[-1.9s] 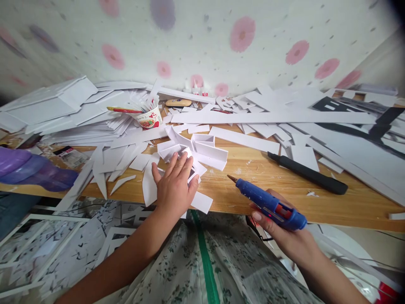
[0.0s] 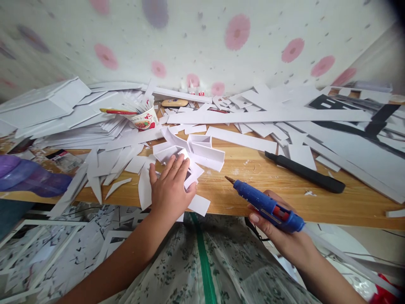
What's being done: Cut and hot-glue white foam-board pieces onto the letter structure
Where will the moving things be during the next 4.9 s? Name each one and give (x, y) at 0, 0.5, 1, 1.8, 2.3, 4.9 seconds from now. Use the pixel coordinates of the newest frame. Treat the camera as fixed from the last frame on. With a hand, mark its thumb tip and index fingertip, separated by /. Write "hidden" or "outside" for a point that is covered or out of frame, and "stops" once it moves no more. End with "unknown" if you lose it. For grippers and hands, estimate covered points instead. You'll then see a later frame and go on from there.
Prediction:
white foam-board letter structure: (189, 170) (182, 172) (179, 172) (183, 173) stops
left hand: (191, 180)/(191, 161) (176, 188)/(173, 164) (155, 183)/(154, 167) (188, 200)/(186, 166) (188, 196)/(187, 166) (190, 195)/(191, 167)

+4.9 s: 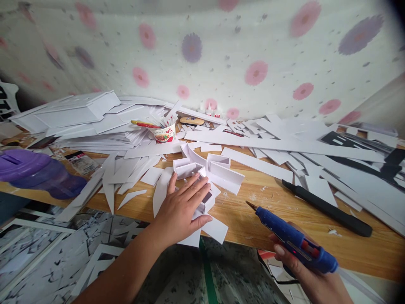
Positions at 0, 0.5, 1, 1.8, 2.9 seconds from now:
left hand: (210, 216)/(213, 187) (192, 183)/(193, 177) (207, 162)/(203, 163) (202, 162)/(203, 168) (203, 136)/(204, 142)
right hand: (274, 244)/(275, 243) (275, 243)/(276, 243) (276, 249)/(283, 253) (277, 249)/(284, 257) (277, 247)/(282, 254)

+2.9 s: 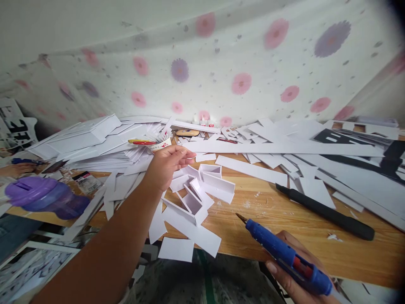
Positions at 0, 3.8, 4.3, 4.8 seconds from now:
blue hot glue gun: (287, 256) outside hidden hidden
right hand: (267, 257)/(272, 265) outside (293, 238)/(290, 246) (213, 257)/(209, 237)

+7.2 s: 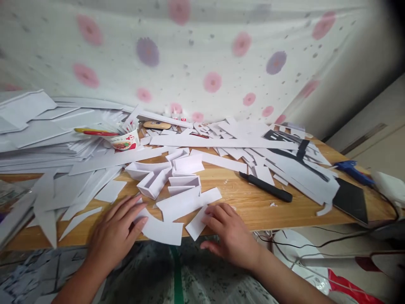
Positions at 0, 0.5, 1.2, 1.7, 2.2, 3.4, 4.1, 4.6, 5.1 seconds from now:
left hand: (145, 218)/(147, 205) (146, 222)/(148, 210) (163, 209)/(161, 217) stops
right hand: (203, 246)/(203, 224) (207, 228)/(206, 215) (205, 194)/(203, 197) stops

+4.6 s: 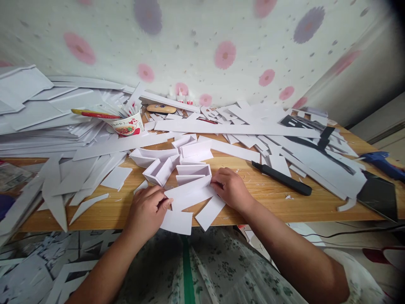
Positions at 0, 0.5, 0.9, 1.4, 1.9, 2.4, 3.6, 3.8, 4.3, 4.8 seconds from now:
left hand: (169, 196)/(165, 206) (169, 196)/(165, 205) (170, 197)/(165, 204) (171, 196)/(167, 205) (173, 196)/(170, 199) (173, 195)/(173, 200) (171, 196)/(167, 204) stops

